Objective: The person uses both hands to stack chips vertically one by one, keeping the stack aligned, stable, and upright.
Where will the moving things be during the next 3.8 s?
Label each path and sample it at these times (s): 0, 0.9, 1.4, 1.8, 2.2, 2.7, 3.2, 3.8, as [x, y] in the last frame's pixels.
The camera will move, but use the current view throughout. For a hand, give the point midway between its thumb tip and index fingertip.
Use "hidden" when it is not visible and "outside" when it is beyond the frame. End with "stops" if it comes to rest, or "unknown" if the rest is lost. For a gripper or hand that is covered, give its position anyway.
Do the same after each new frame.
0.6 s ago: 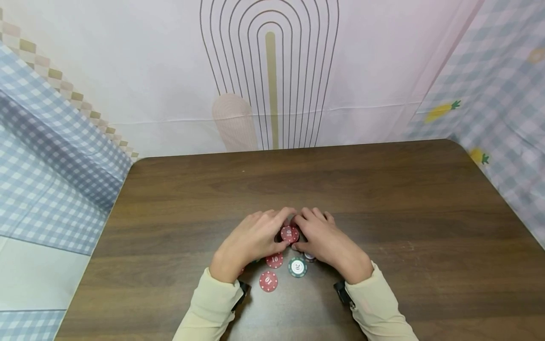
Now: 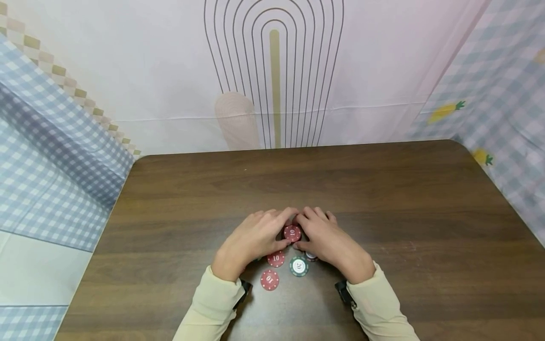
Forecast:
left hand: [296, 226] [286, 224] [280, 224] [253, 238] [239, 253] [240, 263] [241, 269] [241, 270]

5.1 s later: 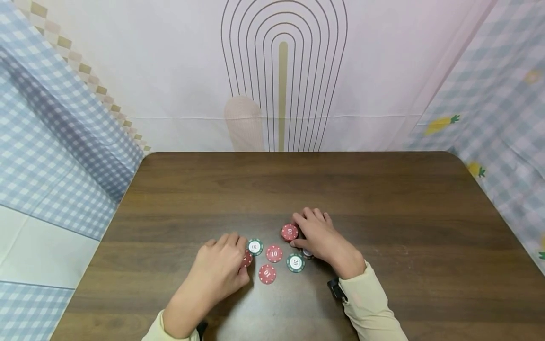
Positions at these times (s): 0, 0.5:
left hand: [240, 259] [251, 251]

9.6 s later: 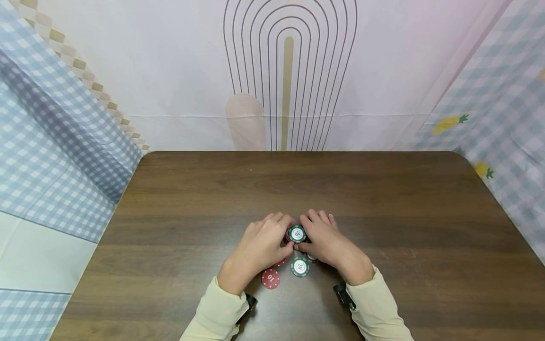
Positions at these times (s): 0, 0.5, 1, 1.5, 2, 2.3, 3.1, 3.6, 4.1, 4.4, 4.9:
right hand: [300, 236] [301, 237] [301, 238] [301, 239] [298, 238] [298, 237] [304, 230] [310, 223] [316, 230] [316, 230] [319, 233]

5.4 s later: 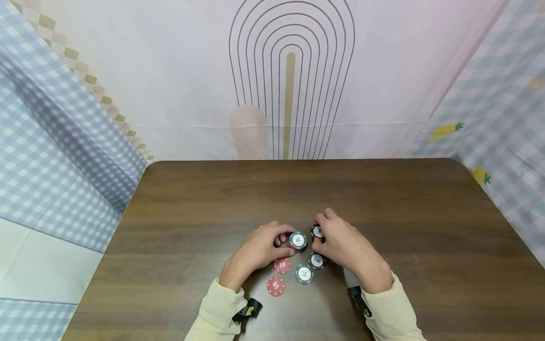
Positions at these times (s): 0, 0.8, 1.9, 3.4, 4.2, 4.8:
black poker chip: [318, 231] [298, 238] stops
right hand: [320, 235] [299, 236] [298, 241] [330, 248] [330, 254] [327, 249]

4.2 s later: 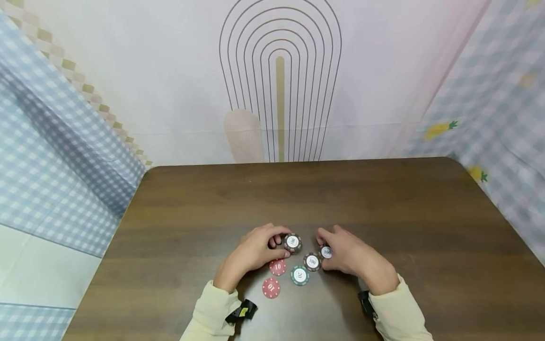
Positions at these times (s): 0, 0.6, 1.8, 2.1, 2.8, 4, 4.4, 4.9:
black poker chip: [327, 252] [325, 247] [305, 231] [296, 238] stops
right hand: [326, 254] [323, 249] [306, 234] [298, 240] [296, 242] [301, 242] [313, 256] [311, 260]

